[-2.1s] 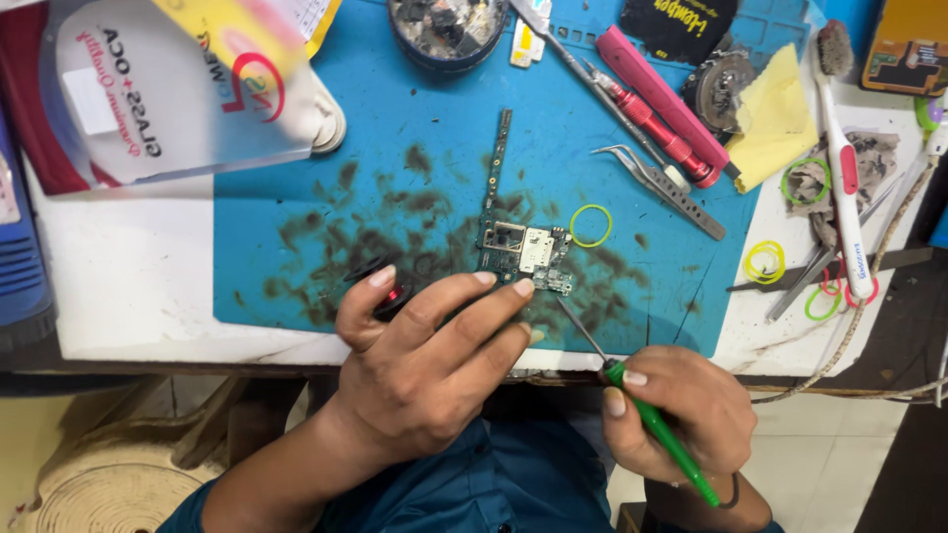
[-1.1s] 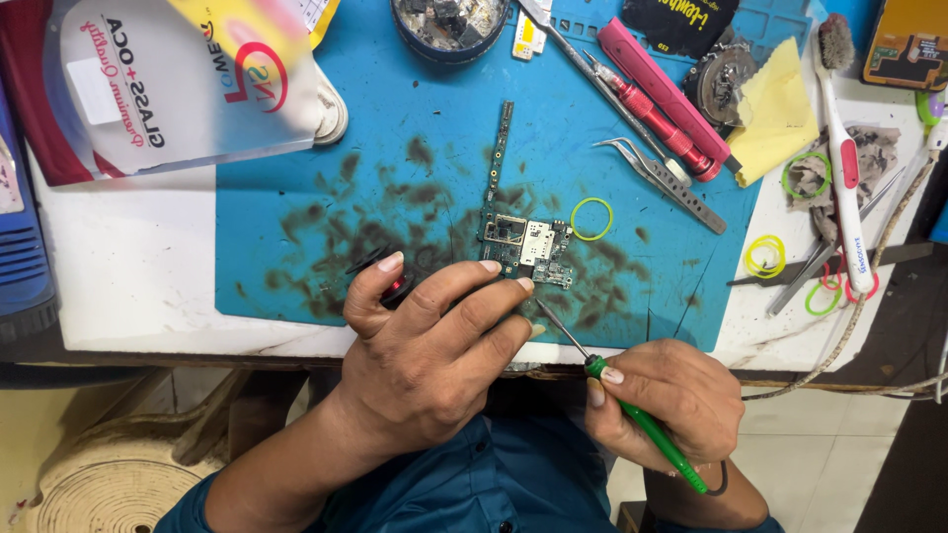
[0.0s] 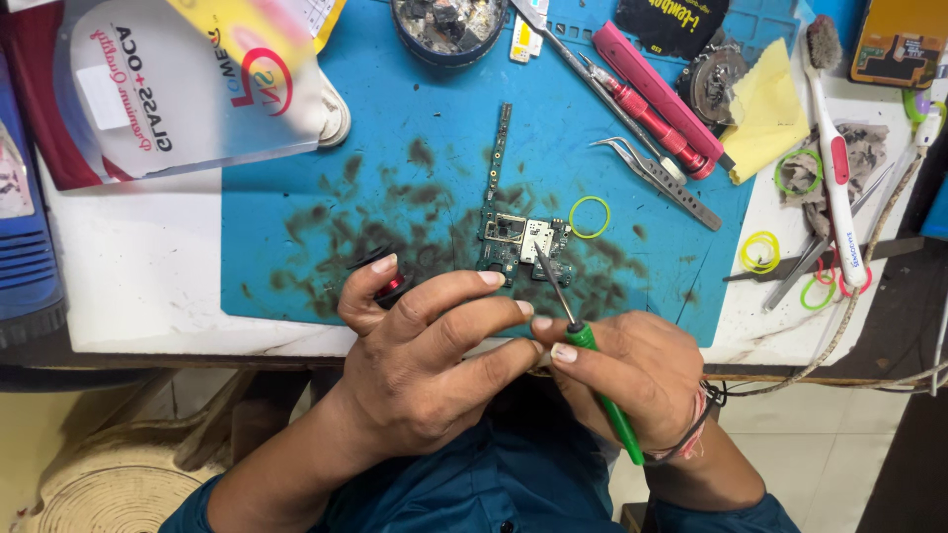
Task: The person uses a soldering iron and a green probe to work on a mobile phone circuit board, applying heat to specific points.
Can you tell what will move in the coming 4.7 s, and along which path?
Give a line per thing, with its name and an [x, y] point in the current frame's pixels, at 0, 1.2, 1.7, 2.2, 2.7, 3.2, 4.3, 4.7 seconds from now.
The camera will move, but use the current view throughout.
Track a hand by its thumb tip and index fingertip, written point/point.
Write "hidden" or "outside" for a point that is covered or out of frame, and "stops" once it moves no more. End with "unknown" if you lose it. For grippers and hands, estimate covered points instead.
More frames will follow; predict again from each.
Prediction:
green-handled soldering iron: [591, 360] [664, 346] [624, 339] [614, 355] [677, 333] [641, 330] [644, 354] [641, 356]
left hand: [516, 356]/[534, 344] [513, 312]/[524, 290] [511, 336]/[536, 320] [511, 355]/[540, 338] [514, 333]/[528, 310] [510, 320]/[519, 303] [520, 322]/[520, 302] [520, 318]/[522, 303]
right hand: [544, 354]/[563, 351] [636, 346]/[646, 310] [565, 340]/[607, 318] [563, 343]/[587, 336] [617, 338]/[668, 301] [598, 330]/[623, 303] [635, 345]/[657, 327] [631, 339]/[651, 329]

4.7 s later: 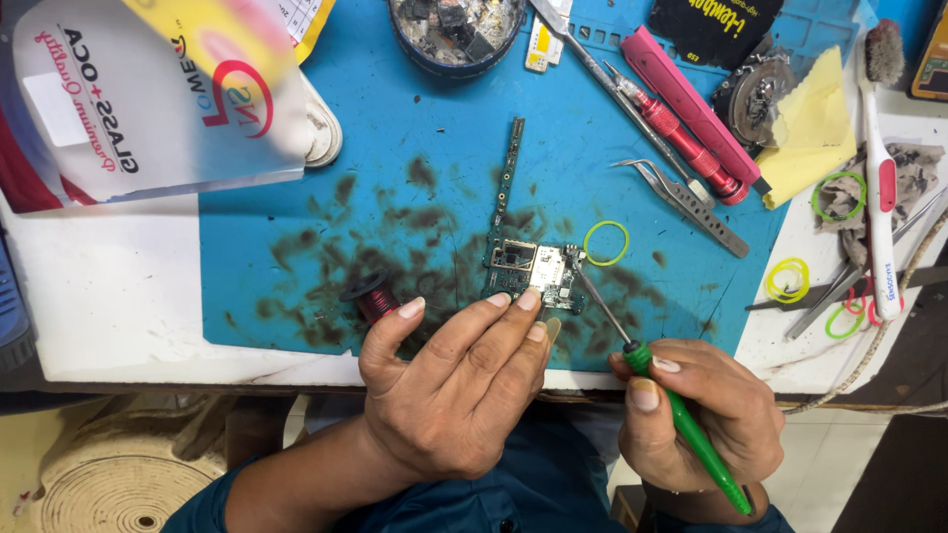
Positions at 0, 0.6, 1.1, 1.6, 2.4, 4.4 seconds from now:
green-handled soldering iron: [659, 385] [653, 401] [647, 404] [637, 405] stops
right hand: [648, 366]/[671, 356] [636, 384]/[667, 375] [629, 385]/[661, 377] [617, 381]/[649, 379] [610, 378]/[642, 380] [609, 381]/[638, 379]

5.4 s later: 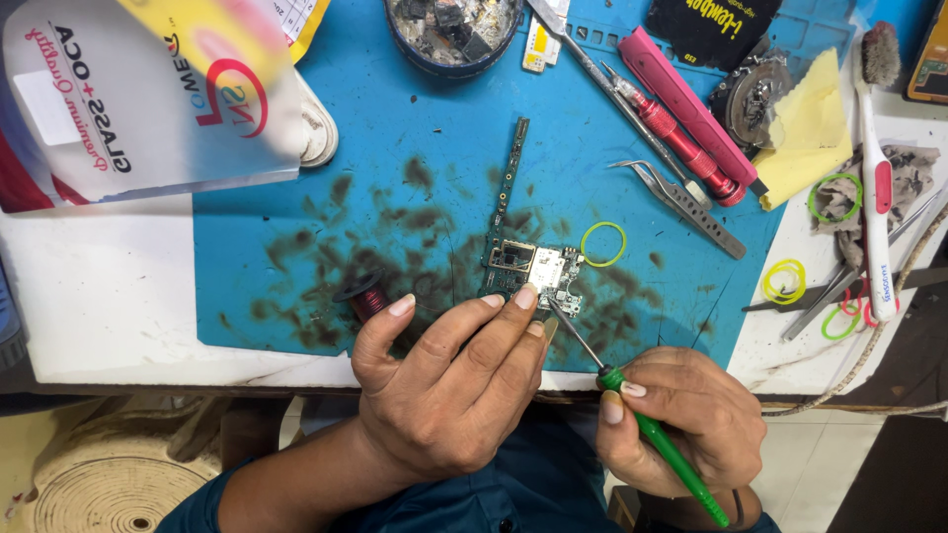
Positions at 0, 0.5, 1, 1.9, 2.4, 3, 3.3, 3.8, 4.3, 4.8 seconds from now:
black spool of red wire: [366, 299] [366, 299] [366, 299] [366, 299] [376, 296] [385, 300] [384, 298] [385, 298] [382, 295] [377, 295]
right hand: [609, 379]/[640, 380] [613, 378]/[645, 380] [610, 379]/[640, 380] [608, 378]/[637, 380] [608, 376]/[635, 379] [608, 376]/[633, 380] [608, 375]/[632, 379] [624, 381]/[652, 380] stops

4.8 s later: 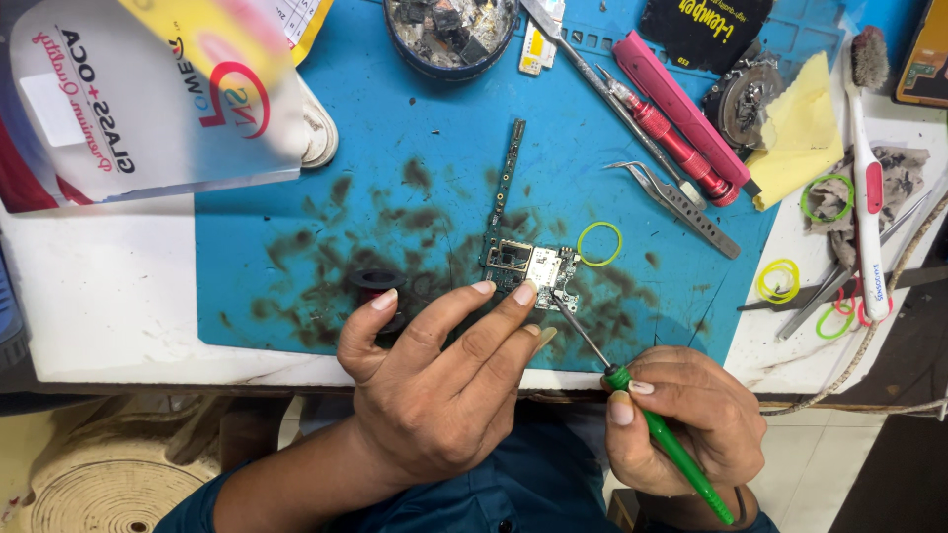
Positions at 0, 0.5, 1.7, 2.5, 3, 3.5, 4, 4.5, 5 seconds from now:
right hand: [622, 385]/[652, 381] [618, 384]/[647, 379] [618, 382]/[646, 378] [617, 383]/[645, 380] [615, 381]/[642, 380] [604, 381]/[631, 382] [616, 383]/[645, 381] stops

